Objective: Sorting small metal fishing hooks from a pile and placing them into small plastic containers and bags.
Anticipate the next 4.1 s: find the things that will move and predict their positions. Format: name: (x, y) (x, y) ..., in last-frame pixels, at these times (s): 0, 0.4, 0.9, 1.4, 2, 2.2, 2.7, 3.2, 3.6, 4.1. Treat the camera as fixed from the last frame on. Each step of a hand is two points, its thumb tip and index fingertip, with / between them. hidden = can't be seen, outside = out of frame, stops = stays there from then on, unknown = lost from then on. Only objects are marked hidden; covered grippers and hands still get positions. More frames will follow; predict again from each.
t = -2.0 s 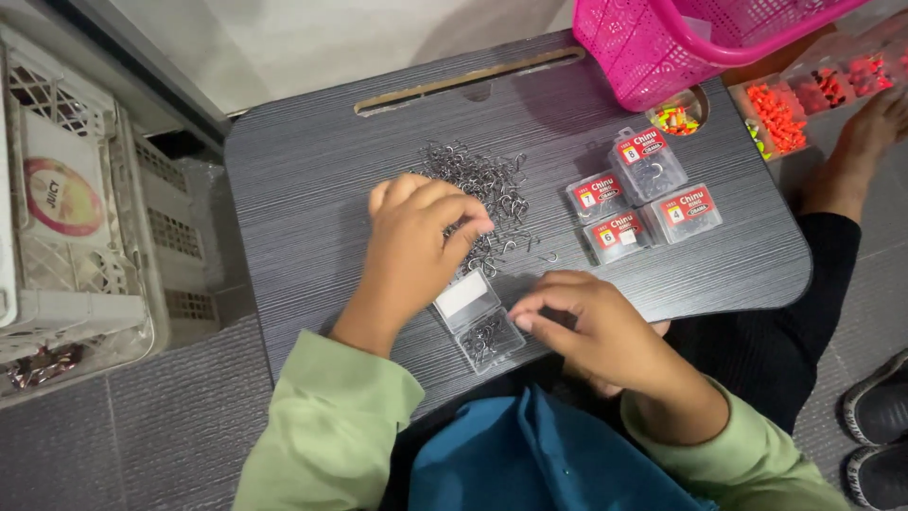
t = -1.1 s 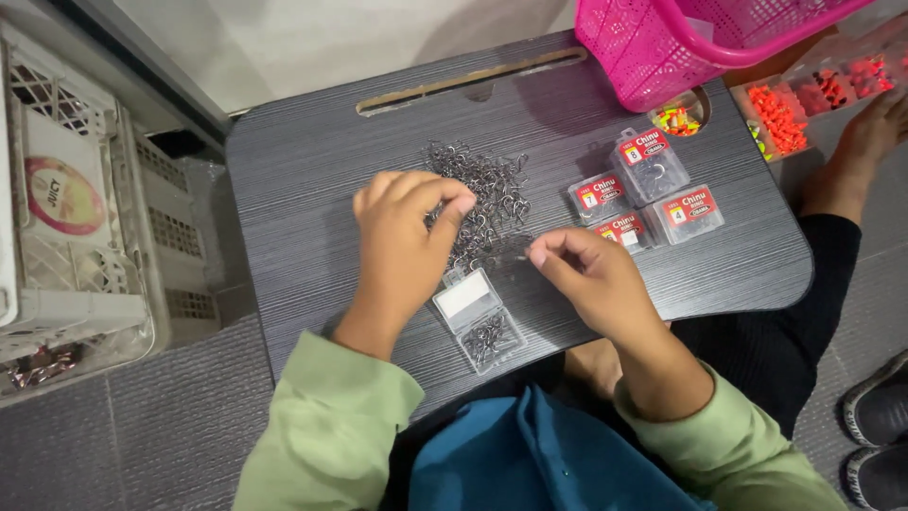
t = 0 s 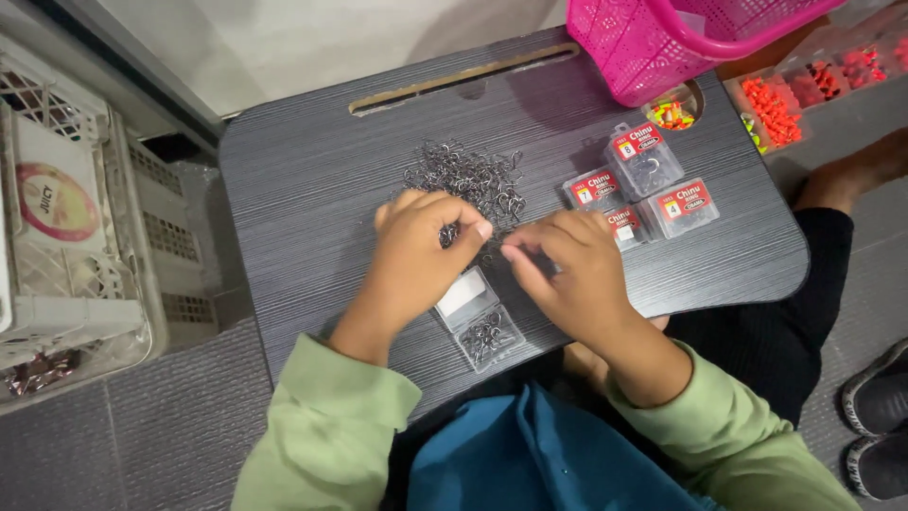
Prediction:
small metal fishing hook: hidden (532, 242) (532, 242) (532, 242) (531, 235) (533, 240) (515, 291) hidden hidden hidden
left hand: (482, 230)/(483, 236) (472, 218)/(473, 222) (455, 214)/(456, 216) (456, 210)/(454, 212) (456, 213)/(454, 213) (455, 214)/(455, 213) (454, 213)/(453, 215) (454, 217)/(454, 216) (456, 218)/(456, 217) (466, 227)/(472, 219)
right hand: (507, 248)/(509, 242) (546, 258)/(549, 249) (552, 253)/(560, 250) (535, 274)/(544, 268) (536, 239)/(535, 231) (534, 240)/(538, 236) (524, 294)/(524, 288) (529, 236)/(531, 229) (526, 250)/(529, 243) (523, 312)/(521, 304)

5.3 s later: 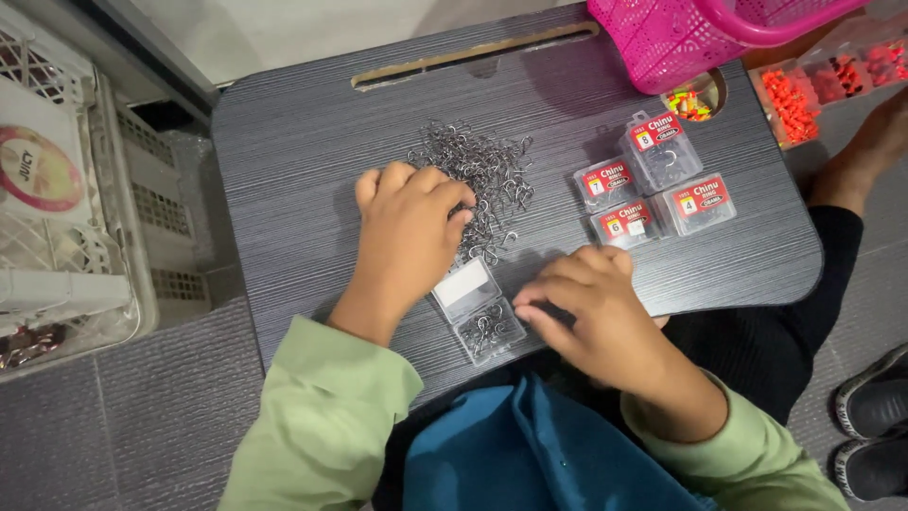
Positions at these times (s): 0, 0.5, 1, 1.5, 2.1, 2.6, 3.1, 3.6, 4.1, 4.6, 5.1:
left hand: (463, 212)/(468, 206) (463, 214)/(467, 207) (462, 214)/(466, 208) (462, 215)/(468, 210) (465, 213)/(470, 209) (465, 214)/(470, 207) (466, 213)/(471, 209) (469, 214)/(473, 210) (501, 240)/(503, 235) (499, 232)/(504, 233) (499, 232)/(506, 232)
right hand: (519, 304)/(522, 298) (507, 253)/(512, 246) (530, 270)/(532, 258) (521, 238)/(521, 218) (516, 246)/(519, 233) (515, 250)/(522, 245) (525, 242)/(525, 231) (506, 228)/(516, 223) (513, 235)/(519, 225) (504, 261)/(518, 227) (506, 245)/(516, 231)

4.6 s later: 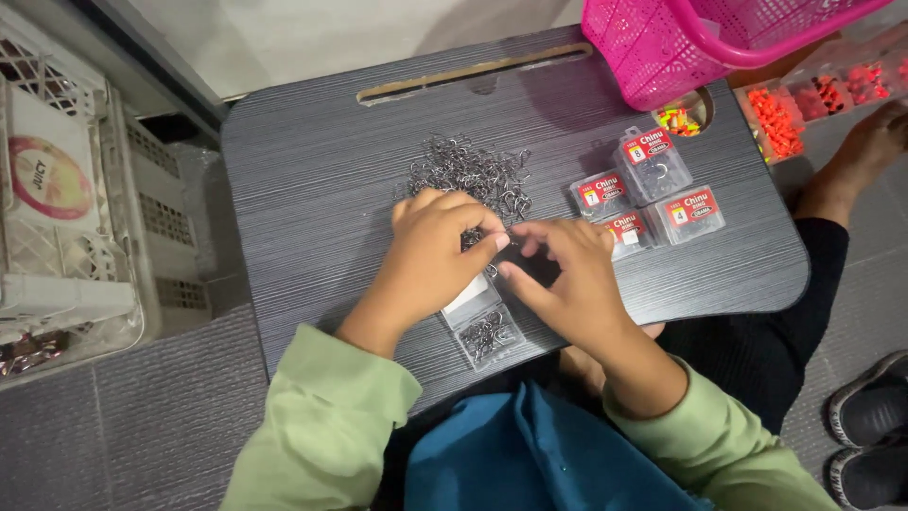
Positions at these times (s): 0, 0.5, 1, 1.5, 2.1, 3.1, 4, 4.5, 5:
left hand: (495, 239)/(500, 240) (495, 239)/(503, 240) (479, 229)/(486, 226) (501, 255)/(506, 253) (460, 220)/(466, 215) (468, 239)/(471, 235) (489, 246)/(492, 244) (488, 245)/(492, 239) (462, 216)/(467, 211)
right hand: (501, 268)/(514, 235) (503, 252)/(512, 238) (498, 313)/(498, 309) (520, 265)/(523, 255) (516, 315)/(519, 305) (523, 258)/(523, 251) (511, 296)/(510, 283) (523, 263)/(525, 254) (511, 300)/(510, 290)

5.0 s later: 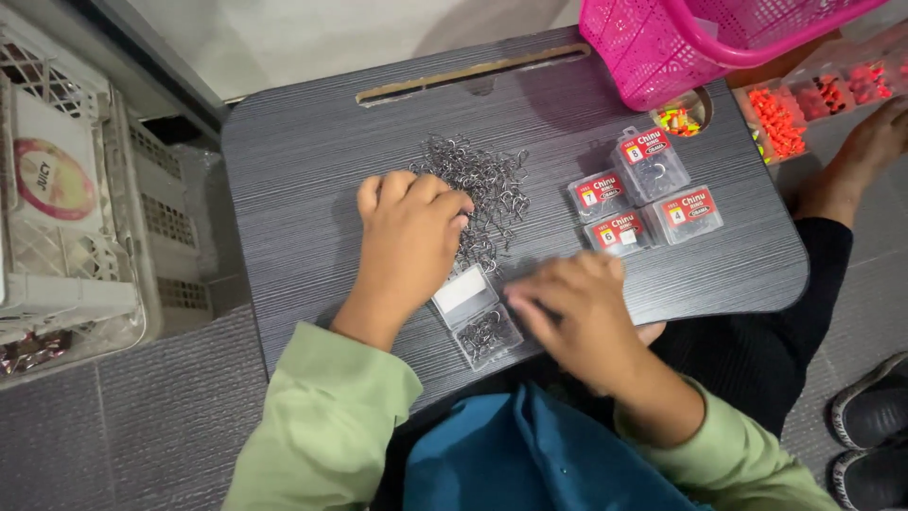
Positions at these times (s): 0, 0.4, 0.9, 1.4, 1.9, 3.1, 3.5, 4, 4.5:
left hand: (461, 216)/(467, 211) (463, 217)/(472, 212) (468, 226)/(482, 224) (443, 228)/(458, 237) (456, 236)/(479, 241) (486, 230)/(495, 223) (487, 231)/(496, 223) (503, 266)/(509, 248) (510, 278)/(511, 269)
right hand: (511, 299)/(510, 290) (516, 250)/(518, 238) (524, 272)/(526, 264) (514, 254)/(490, 238) (532, 275)/(521, 261) (519, 295)/(519, 283) (520, 261)/(525, 256) (530, 269)/(533, 265) (528, 270)/(531, 265)

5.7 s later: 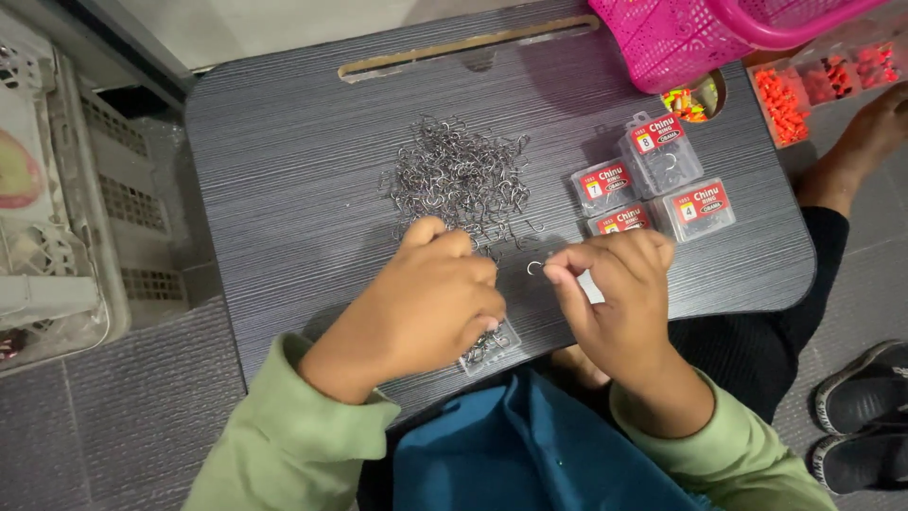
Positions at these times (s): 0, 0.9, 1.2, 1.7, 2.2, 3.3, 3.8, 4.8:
small metal fishing hook: hidden hidden hidden hidden hidden (519, 261) (521, 280) (527, 280)
left hand: (492, 317)/(490, 322) (530, 272)/(524, 266) (521, 263)/(516, 255) (513, 264)/(510, 258) (517, 270)/(513, 261) (483, 229)/(482, 222) (503, 270)/(520, 257) (521, 271)/(524, 272)
right hand: (546, 271)/(553, 264) (550, 270)/(558, 261) (551, 263)/(562, 259) (528, 301)/(540, 278) (534, 284)/(538, 275) (530, 264)/(535, 256) (531, 285)/(536, 276) (531, 283)/(537, 278)

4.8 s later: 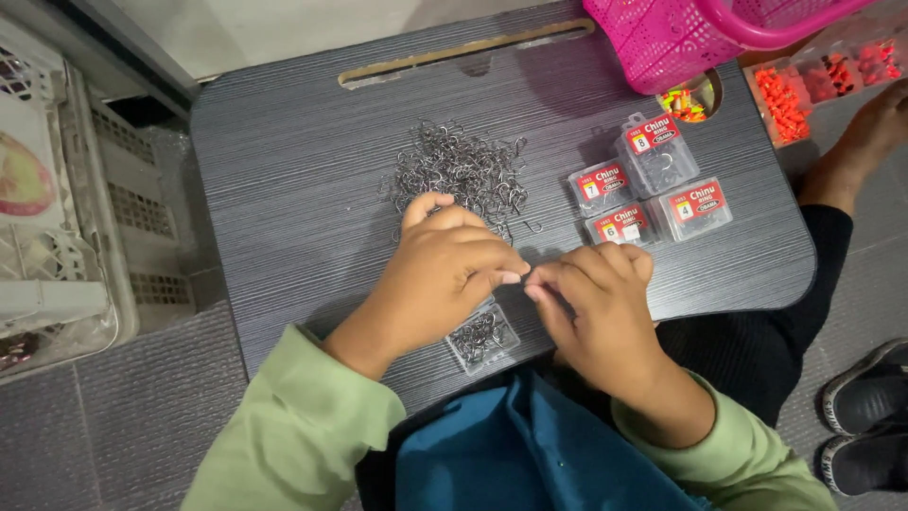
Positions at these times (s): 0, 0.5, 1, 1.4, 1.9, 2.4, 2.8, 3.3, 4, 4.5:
small metal fishing hook: (524, 281) (510, 302) hidden hidden hidden hidden hidden hidden hidden hidden
small metal fishing hook: hidden hidden (524, 263) (511, 293) hidden hidden hidden hidden hidden hidden
small metal fishing hook: hidden hidden hidden hidden hidden hidden hidden hidden (494, 263) (500, 301)
left hand: (517, 272)/(520, 273) (510, 257)/(515, 255) (517, 268)/(517, 265) (474, 233)/(474, 230) (476, 240)/(482, 238) (482, 248)/(488, 245) (484, 247)/(486, 242) (487, 258)/(501, 252) (427, 231)/(438, 225) (449, 238)/(449, 240)
right hand: (528, 285)/(533, 279) (518, 306)/(520, 297) (527, 264)/(533, 260) (515, 304)/(518, 299) (493, 273)/(497, 247) (514, 274)/(516, 258) (510, 266)/(517, 260) (519, 279)/(525, 272) (495, 267)/(498, 256) (508, 303)/(509, 297)

